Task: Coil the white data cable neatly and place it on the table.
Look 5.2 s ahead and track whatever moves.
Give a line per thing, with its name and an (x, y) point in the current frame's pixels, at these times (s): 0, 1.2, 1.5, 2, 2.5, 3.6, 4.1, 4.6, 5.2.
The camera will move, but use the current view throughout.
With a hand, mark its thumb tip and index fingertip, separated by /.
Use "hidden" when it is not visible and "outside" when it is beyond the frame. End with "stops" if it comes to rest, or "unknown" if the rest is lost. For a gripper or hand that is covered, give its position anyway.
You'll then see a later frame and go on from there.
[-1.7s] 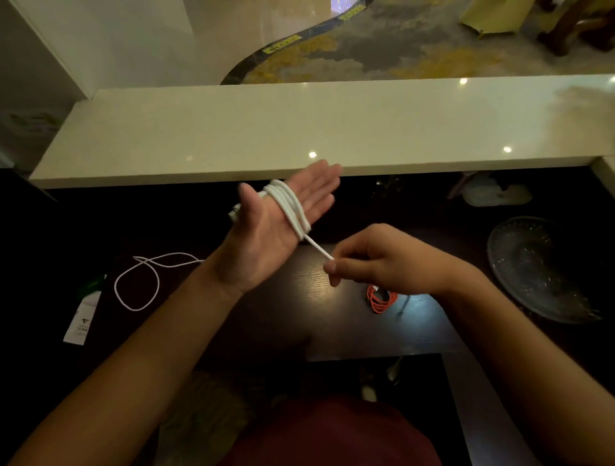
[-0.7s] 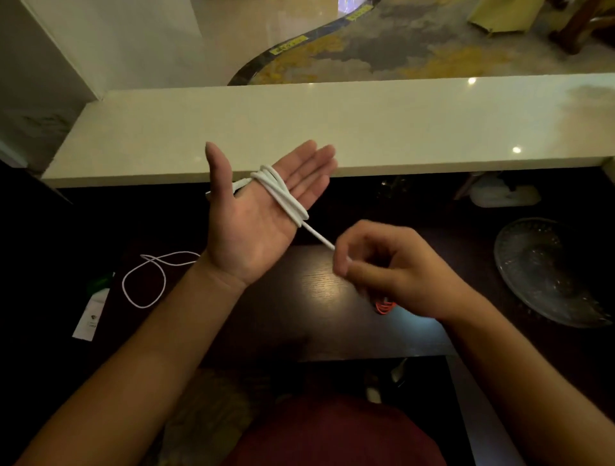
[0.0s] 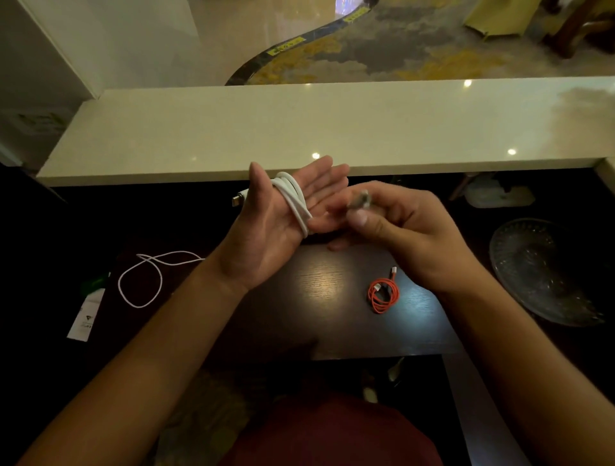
thick white data cable: (294, 201) (303, 225) (301, 223) (284, 202) (296, 212) (308, 213) (293, 213) (311, 237) (297, 206)
left hand: (285, 170)/(332, 168) (309, 190)/(348, 188) (283, 190)/(327, 183) (232, 166)/(311, 173) (237, 168)/(323, 176) (247, 162)/(336, 174) (250, 163)/(336, 177) (277, 173)/(364, 209) (250, 156)/(331, 167)
right hand: (348, 217)/(327, 206) (314, 221)/(325, 198) (327, 219)/(316, 213) (301, 250)/(283, 224) (335, 238)/(330, 246) (358, 197)/(348, 201) (351, 210)/(356, 231) (327, 202)/(314, 229) (331, 239)/(327, 232)

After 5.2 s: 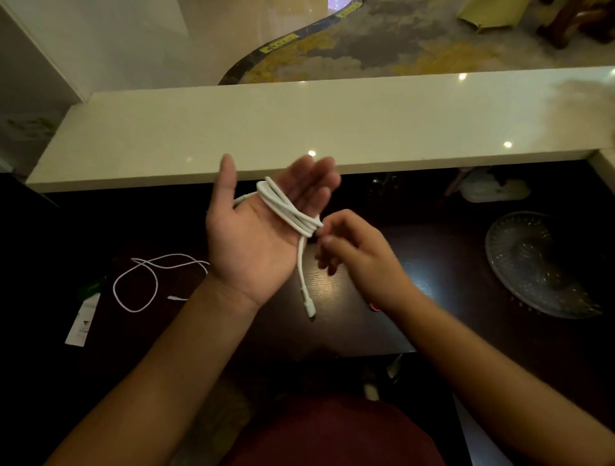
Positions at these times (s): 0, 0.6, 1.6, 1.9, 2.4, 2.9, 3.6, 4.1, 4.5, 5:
thick white data cable: (286, 208) (276, 205) (312, 216) (304, 212) (292, 195) (283, 195) (274, 192) (315, 247) (311, 257) (312, 257)
left hand: (237, 158)/(320, 167) (219, 172)/(295, 173) (297, 173)/(347, 194) (298, 170)/(343, 183) (288, 154)/(302, 145) (243, 164)/(317, 174) (222, 151)/(296, 149) (295, 177)/(371, 245) (303, 182)/(376, 271) (314, 190)/(326, 277)
right hand: (323, 239)/(319, 232) (296, 248)/(295, 241) (334, 224)/(326, 222) (318, 215)/(315, 193) (325, 203)/(311, 187) (298, 240)/(286, 206) (321, 256)/(312, 244) (331, 191)/(316, 225) (316, 214)/(320, 234) (320, 225)/(331, 236)

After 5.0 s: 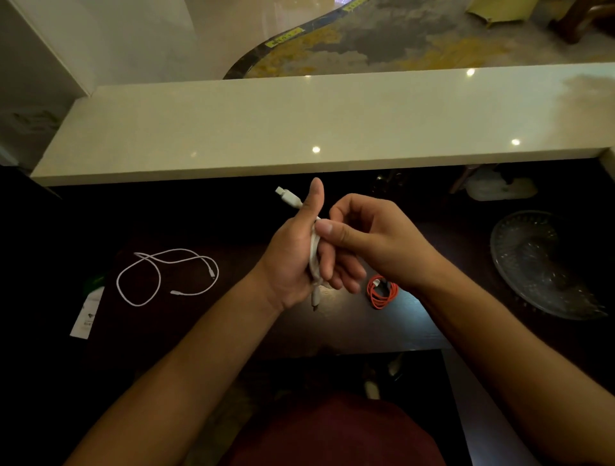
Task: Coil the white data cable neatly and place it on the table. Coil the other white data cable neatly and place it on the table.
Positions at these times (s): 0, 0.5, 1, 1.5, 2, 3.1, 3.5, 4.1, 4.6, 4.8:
thick white data cable: (314, 255) (319, 258) (336, 265) (334, 270) (341, 284) stops
thin off-white data cable: (160, 271) (160, 271) (160, 271) (160, 271) (160, 271) (160, 271) (160, 271) (160, 271) (159, 269) (144, 255)
left hand: (316, 187)/(328, 275) (316, 195)/(314, 236) (327, 261)/(333, 251) (324, 271)/(328, 261) (334, 283)/(337, 279) (314, 275)/(311, 274) (232, 280)/(221, 266) (136, 294)/(102, 283) (121, 285)/(118, 288) (103, 264)/(112, 270)
right hand: (323, 222)/(334, 234) (310, 232)/(325, 236) (335, 244)/(345, 246) (352, 274)/(352, 264) (350, 287)/(354, 280) (360, 275)/(360, 270) (307, 261)/(308, 234) (203, 268)/(211, 234) (194, 271)/(197, 264) (202, 274)/(204, 272)

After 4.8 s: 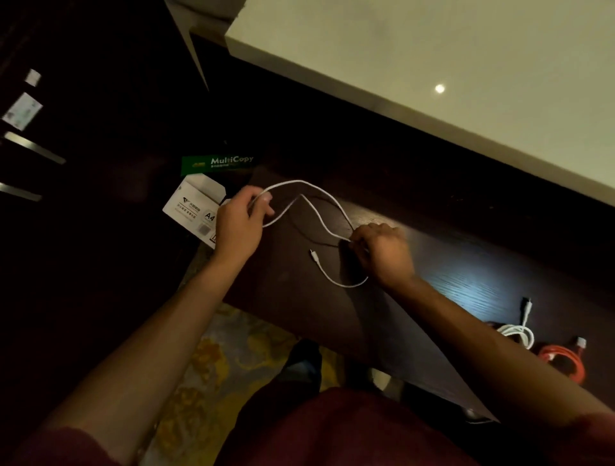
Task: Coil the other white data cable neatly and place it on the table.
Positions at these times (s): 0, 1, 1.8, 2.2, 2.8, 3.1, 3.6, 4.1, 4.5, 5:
thin off-white data cable: (303, 197) (518, 380) hidden outside outside outside outside outside outside outside
left hand: (264, 194)/(268, 204) (600, 318)/outside (499, 316)/(535, 311) (575, 349)/(597, 361) outside unknown
right hand: (355, 247)/(356, 245) (559, 392)/(545, 358) unknown

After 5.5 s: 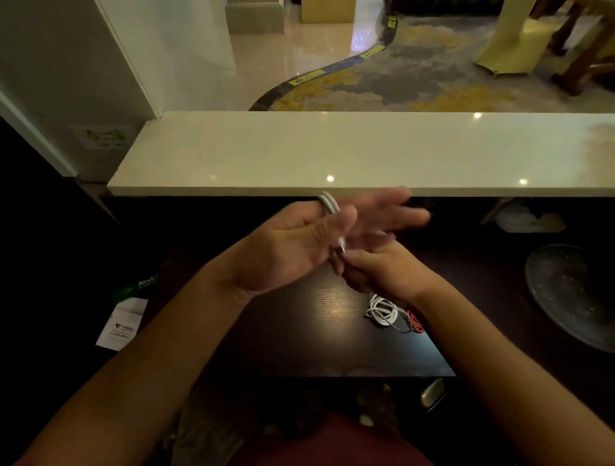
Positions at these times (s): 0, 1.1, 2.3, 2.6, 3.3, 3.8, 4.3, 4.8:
thin off-white data cable: (334, 213) (344, 211) (317, 206) (324, 213) (303, 196) (321, 211) (342, 223) (334, 215)
left hand: (364, 217)/(401, 207) (356, 179)/(390, 184) (255, 156)/(346, 165) (265, 167)/(354, 177) (221, 131)/(335, 158) (262, 160)/(349, 171) (292, 159)/(392, 183) (289, 144)/(361, 172)
right hand: (319, 262)/(327, 286) (349, 242)/(357, 278) (358, 267)/(357, 243) (359, 233)/(360, 223) (373, 213)/(366, 217) (358, 225)/(346, 214) (357, 220)/(350, 220) (357, 206)/(359, 217)

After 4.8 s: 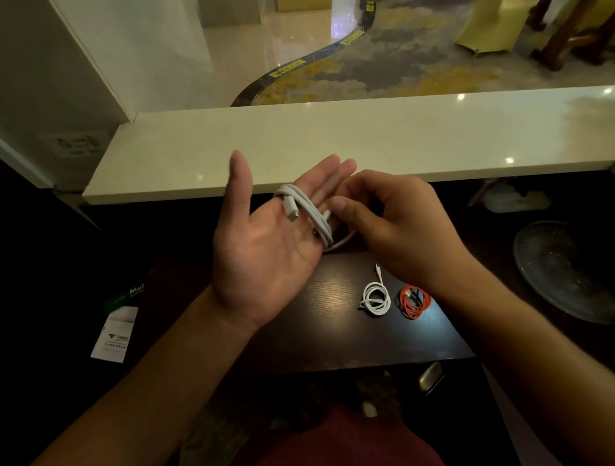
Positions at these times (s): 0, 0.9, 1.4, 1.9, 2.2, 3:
thin off-white data cable: (311, 211) (289, 200) (293, 212) (316, 206) (312, 206) (317, 214)
left hand: (252, 141)/(337, 164) (228, 156)/(325, 170) (227, 156)/(325, 184) (237, 154)/(340, 166) (252, 152)/(340, 170) (291, 165)/(336, 172)
right hand: (334, 200)/(338, 211) (302, 234)/(298, 218) (314, 274)/(317, 267) (333, 201)/(337, 192) (341, 216)/(320, 200) (341, 226)/(323, 219)

